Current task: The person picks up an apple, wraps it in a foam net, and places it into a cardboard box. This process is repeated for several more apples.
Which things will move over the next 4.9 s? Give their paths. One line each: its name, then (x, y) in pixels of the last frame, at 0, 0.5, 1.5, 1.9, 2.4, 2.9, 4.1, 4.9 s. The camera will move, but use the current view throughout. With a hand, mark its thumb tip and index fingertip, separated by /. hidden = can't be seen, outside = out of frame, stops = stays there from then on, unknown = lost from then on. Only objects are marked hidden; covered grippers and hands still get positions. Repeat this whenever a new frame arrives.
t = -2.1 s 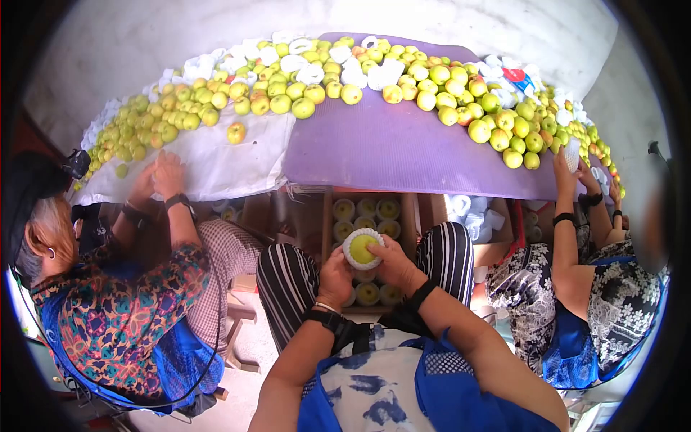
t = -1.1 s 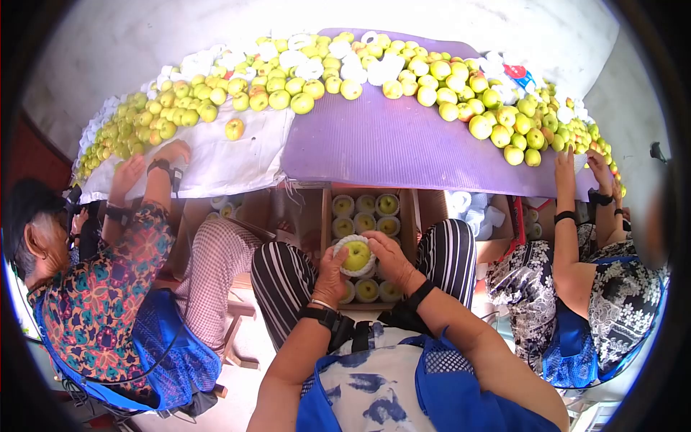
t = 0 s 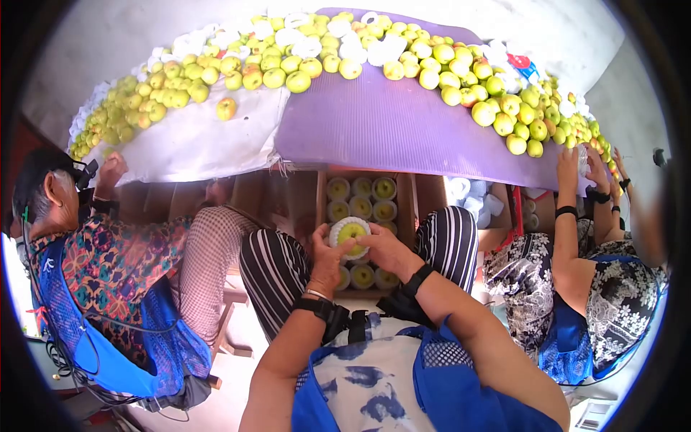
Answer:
green apple in white foam sleeve: (351, 238) (368, 256) (362, 286) (360, 287) (360, 285) (364, 285) hidden hidden
white foam net: (392, 46) (392, 46) (392, 46) (392, 46) (392, 46) (392, 46) (392, 46) (359, 63)
left hand: (350, 239)/(331, 224) (321, 230)/(322, 230) (345, 268)/(344, 270) (345, 271)/(344, 272) (344, 268)/(345, 269) (346, 263)/(344, 264) (323, 147)/(327, 152) (328, 135)/(330, 134)
right hand: (359, 237)/(351, 227) (367, 252)/(369, 241) (362, 284)/(361, 272) (361, 283)/(359, 270) (360, 283)/(359, 265) (361, 282)/(360, 265) (386, 64)/(388, 64) (379, 73)/(373, 60)

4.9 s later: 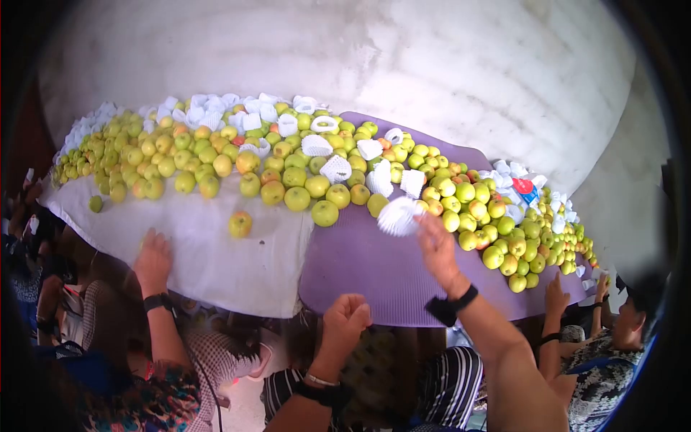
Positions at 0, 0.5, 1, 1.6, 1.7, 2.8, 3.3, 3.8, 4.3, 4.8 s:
white foam net: (399, 217) (393, 369) (374, 398) (380, 394) (383, 394) (376, 397) (368, 395) (367, 396) (366, 408) (365, 407)
left hand: (366, 306)/(365, 301) (385, 372)/(390, 355) (371, 393)/(368, 382) (365, 396)/(367, 385) (367, 399)/(372, 385) (380, 402)/(375, 380) (365, 393)/(360, 384) (373, 395)/(369, 381) (366, 387)/(369, 392) (393, 410)/(380, 420)
right hand: (420, 237)/(418, 221) (407, 388)/(408, 387) (384, 410)/(388, 397) (392, 397)/(385, 390) (396, 391)/(387, 385) (391, 395)/(382, 392) (379, 398)/(382, 378) (364, 416)/(360, 407) (359, 417)/(361, 414) (354, 409)/(353, 405)

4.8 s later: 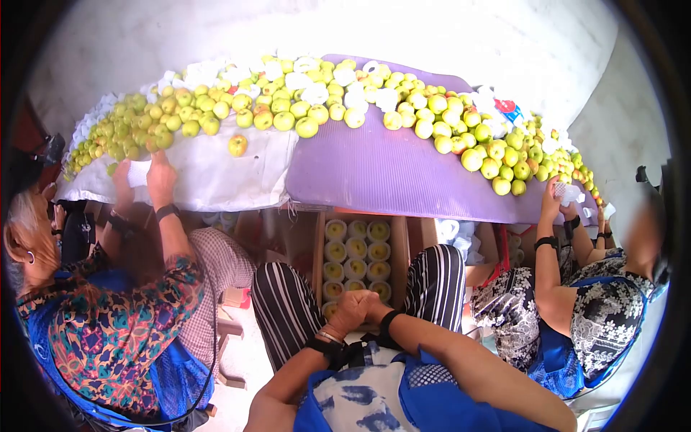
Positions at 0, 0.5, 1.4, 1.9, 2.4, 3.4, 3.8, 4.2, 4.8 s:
white foam net: (350, 296) (348, 293) (353, 283) (343, 274) (355, 272) (358, 268) (350, 270) (346, 269) (352, 276)
yellow-green apple: (443, 144) (443, 144) (443, 144) (443, 144) (443, 144) (415, 154) (396, 217) (377, 263) (367, 276)
left hand: (374, 294)/(364, 309) (322, 273)/(333, 292) (355, 284)/(359, 276) (327, 268)/(330, 268) (337, 268)/(339, 265) (344, 261)/(344, 261) (340, 265)/(340, 265) (343, 270)/(340, 270) (348, 274)/(346, 273)
right hand: (347, 310)/(346, 307) (344, 300)/(346, 296) (347, 297)/(348, 290) (370, 277)/(378, 263) (437, 165)/(446, 150) (415, 160)/(418, 143) (408, 218)/(397, 205) (385, 267)/(373, 257) (371, 278)/(364, 273)

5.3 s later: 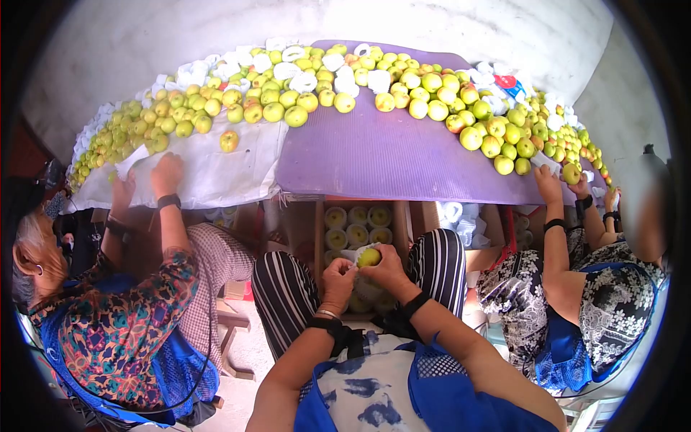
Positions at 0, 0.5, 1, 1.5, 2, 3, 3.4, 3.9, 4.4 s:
yellow-green apple: (368, 259) (358, 264) (352, 264) (345, 261) (346, 265) (356, 268) (350, 262) (347, 259) (355, 259)
left hand: (355, 267)/(352, 267) (359, 270)/(352, 257) (347, 262)/(347, 253) (349, 264)/(346, 255) (348, 263)/(343, 254) (360, 268)/(354, 256) (349, 262)/(343, 255) (338, 256)/(342, 247) (347, 259)/(347, 244)
right hand: (362, 268)/(374, 249) (361, 271)/(366, 245) (370, 265)/(363, 255) (377, 252)/(377, 240) (375, 252)/(379, 249) (372, 254)/(372, 243) (357, 269)/(352, 258) (354, 278)/(353, 271) (374, 257)/(375, 241)

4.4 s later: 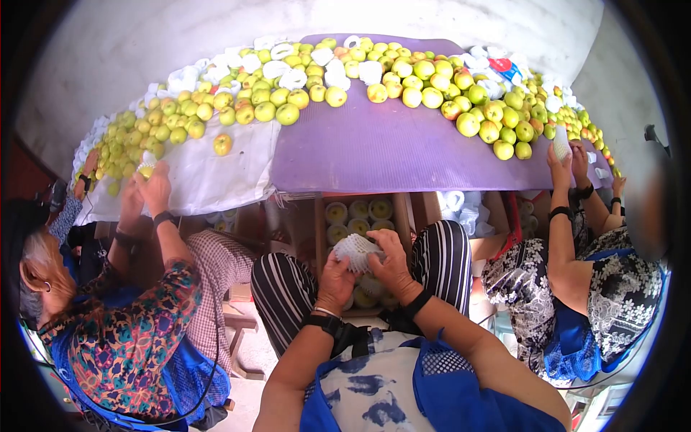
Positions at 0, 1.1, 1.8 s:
right hand: (373, 253)/(373, 237) (377, 241)/(371, 239) (365, 252)/(357, 248)

